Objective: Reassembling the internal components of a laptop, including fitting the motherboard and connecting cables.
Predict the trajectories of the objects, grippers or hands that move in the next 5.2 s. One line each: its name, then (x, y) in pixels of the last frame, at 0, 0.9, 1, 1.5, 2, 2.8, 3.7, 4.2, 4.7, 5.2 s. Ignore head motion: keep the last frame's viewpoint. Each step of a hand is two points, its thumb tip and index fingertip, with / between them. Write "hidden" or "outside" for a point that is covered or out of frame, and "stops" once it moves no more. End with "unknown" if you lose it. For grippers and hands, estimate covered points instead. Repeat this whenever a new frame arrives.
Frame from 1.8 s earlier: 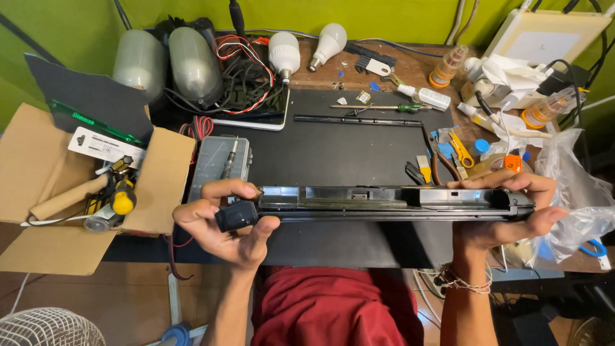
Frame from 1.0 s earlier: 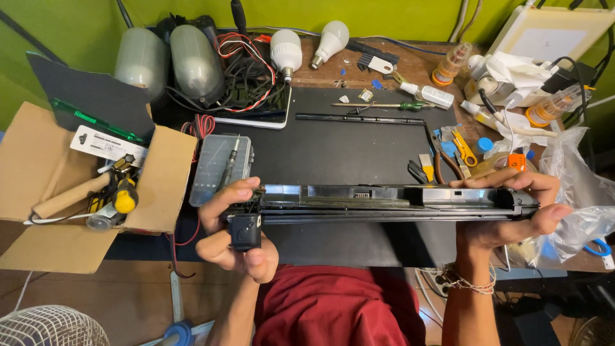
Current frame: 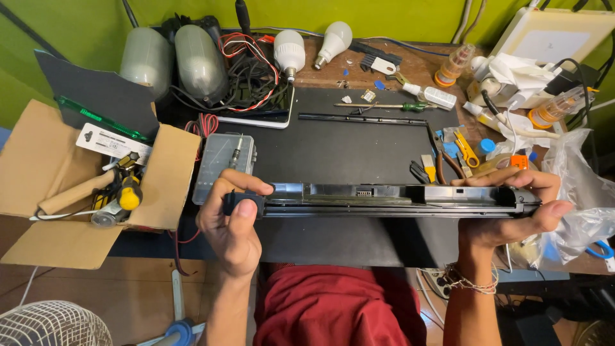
black Axioo laptop: (384, 201) (384, 199) (383, 200) (382, 201) (383, 197) (383, 193) (382, 192) (381, 186) stops
black plastic hinge cover: (240, 202) (237, 197) (236, 197) (244, 203) (244, 195) (244, 189) (246, 184) (244, 171) (244, 169) (241, 174)
left hand: (249, 206)/(261, 200) (248, 189)/(257, 203) (247, 192)/(259, 200) (253, 219)/(250, 200) (252, 207)/(253, 197) (252, 198)/(252, 199) (252, 193)/(241, 197) (253, 177)/(246, 191) (254, 175)/(243, 176) (262, 172)/(257, 160)
right hand: (566, 207)/(515, 181) (567, 200)/(515, 176) (565, 201)/(515, 177) (565, 204)/(514, 178) (564, 199)/(515, 175) (562, 198)/(516, 173) (560, 191)/(514, 170) (558, 189)/(515, 166) stops

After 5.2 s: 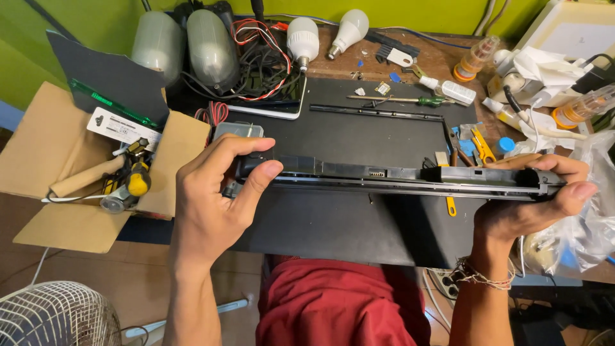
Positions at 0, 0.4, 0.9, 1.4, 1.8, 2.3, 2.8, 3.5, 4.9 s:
black Axioo laptop: (396, 180) (395, 179) (397, 178) (397, 178) (395, 175) (397, 168) (395, 175) (395, 196) (391, 220)
black plastic hinge cover: (253, 163) (252, 160) (249, 157) (248, 157) (254, 155) (251, 149) (247, 158) (245, 182) (251, 207)
left hand: (274, 162)/(269, 150) (273, 157)/(271, 148) (278, 152)/(279, 148) (277, 146)/(278, 154) (266, 154)/(279, 141) (269, 133)/(284, 141) (266, 142)/(284, 157) (263, 168)/(264, 187) (252, 230)/(260, 214)
right hand: (588, 191)/(539, 165) (584, 190)/(540, 164) (585, 188)/(542, 165) (586, 188)/(542, 164) (580, 181)/(540, 159) (578, 176)/(540, 154) (580, 182)/(543, 160) (576, 209)/(532, 186) (493, 254)/(522, 212)

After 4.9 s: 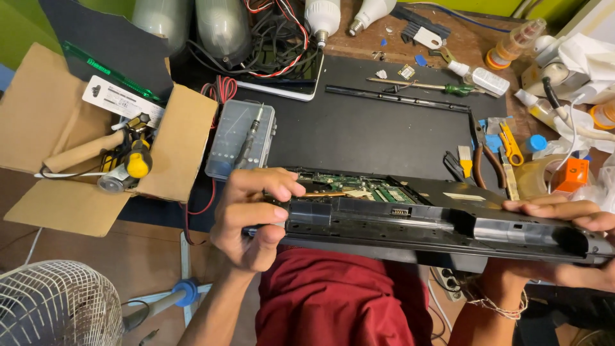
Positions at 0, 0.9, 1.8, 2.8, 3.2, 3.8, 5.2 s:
black Axioo laptop: (423, 223) (418, 212) (417, 194) (426, 172) (435, 149) (398, 150) (436, 156)
black plastic hinge cover: (271, 204) (262, 197) (263, 175) (269, 146) hidden hidden hidden
yellow-handled brush: (466, 163) (466, 163) (466, 163) (466, 163) (466, 163) (466, 163) (587, 153)
left hand: (273, 231)/(281, 212) (236, 233)/(283, 183) (299, 202)/(270, 165) (300, 180)/(271, 134) (324, 156)/(270, 114) (523, 173)/(558, 145) (436, 166)/(426, 127)
right hand: (525, 263)/(566, 221) (560, 220)/(549, 202) (597, 203)/(552, 186) (607, 166)/(569, 174) outside/(592, 144) outside/(579, 155) outside

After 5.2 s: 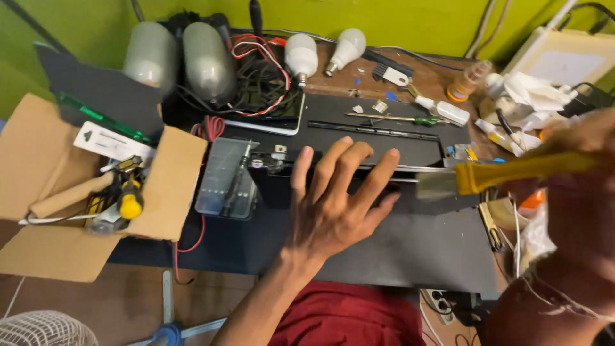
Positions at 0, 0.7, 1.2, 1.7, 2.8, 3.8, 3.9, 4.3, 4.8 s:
black Axioo laptop: (399, 181) (430, 164) (388, 163) (387, 166) (392, 164) (432, 175) (443, 177) (358, 190) (455, 191)
yellow-handled brush: (500, 174) (325, 166) (296, 210) (283, 230) (322, 200) (300, 179) (288, 179) (315, 144) (236, 154)
left hand: (400, 189)/(388, 155) (313, 185)/(270, 140) (315, 184)/(270, 142) (316, 184)/(269, 144) (316, 192)/(272, 149) (316, 197)/(270, 152) (315, 197)/(270, 154) (317, 206)/(269, 163) (316, 209)/(268, 169)
right hand: (614, 165)/(577, 152) (307, 162)/(306, 157) (297, 236)/(295, 223) (279, 242)/(276, 245) (329, 228)/(322, 226) (307, 193)/(305, 189) (295, 187)/(292, 189) (276, 150)/(276, 158) (249, 169)/(248, 174)

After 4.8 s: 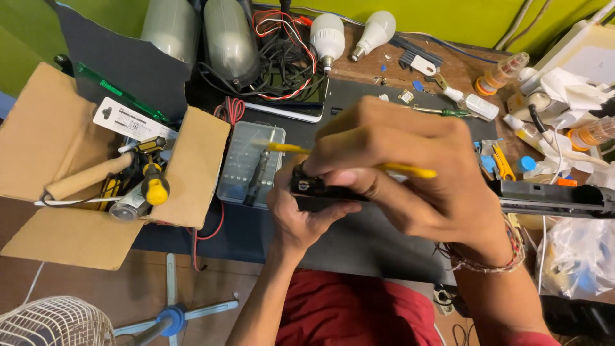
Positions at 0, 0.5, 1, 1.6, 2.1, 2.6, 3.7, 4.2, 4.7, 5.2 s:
black Axioo laptop: (514, 197) (383, 183) (462, 189) (463, 200) (445, 191) (440, 191) (447, 189) stops
yellow-handled brush: (307, 152) (387, 196) (406, 233) (508, 252) (606, 252) outside outside outside outside outside
left hand: (354, 208)/(303, 163) (356, 206)/(305, 153) (381, 214)/(349, 164) (435, 209)/(446, 192) (440, 206)/(424, 182) (436, 208)/(418, 181) (440, 208)/(426, 180) (442, 209)/(427, 180) (442, 207)/(425, 178) (442, 202)/(425, 174)
right hand: (336, 172)/(322, 175) (411, 219)/(396, 222) (449, 271)/(397, 248) (556, 287)/(490, 269) outside/(598, 268) outside outside/(596, 264) outside outside outside

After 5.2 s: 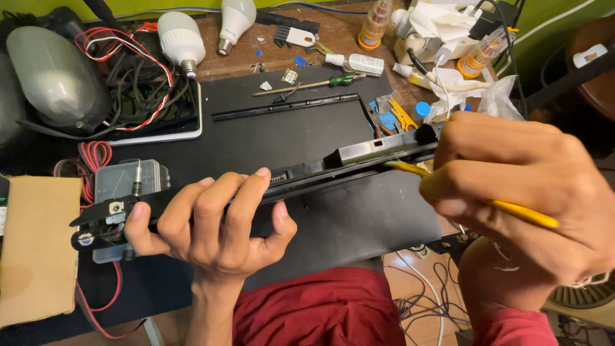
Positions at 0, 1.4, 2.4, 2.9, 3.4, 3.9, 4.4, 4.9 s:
black Axioo laptop: (283, 183) (269, 145) (293, 192) (292, 178) (290, 165) (299, 192) (291, 188) (277, 181)
yellow-handled brush: (428, 174) (432, 91) (472, 162) (469, 146) (385, 144) (435, 159) (441, 160) (392, 156)
small black plastic piece: hidden hidden hidden hidden hidden (418, 181) (408, 167) (347, 172)
left hand: (276, 205)/(260, 176) (194, 176)/(149, 152) (135, 216)/(180, 236) (375, 222)/(353, 167) (369, 205)/(358, 157) (372, 229)/(379, 199) (368, 227)/(375, 195) (326, 183)/(337, 169)
right hand: (450, 203)/(442, 215) (387, 100)/(411, 105) (457, 153)/(434, 172) (438, 128)/(418, 138) (372, 165)/(391, 165) (406, 185)/(422, 176) (401, 168)/(431, 174) (355, 171)/(389, 171)

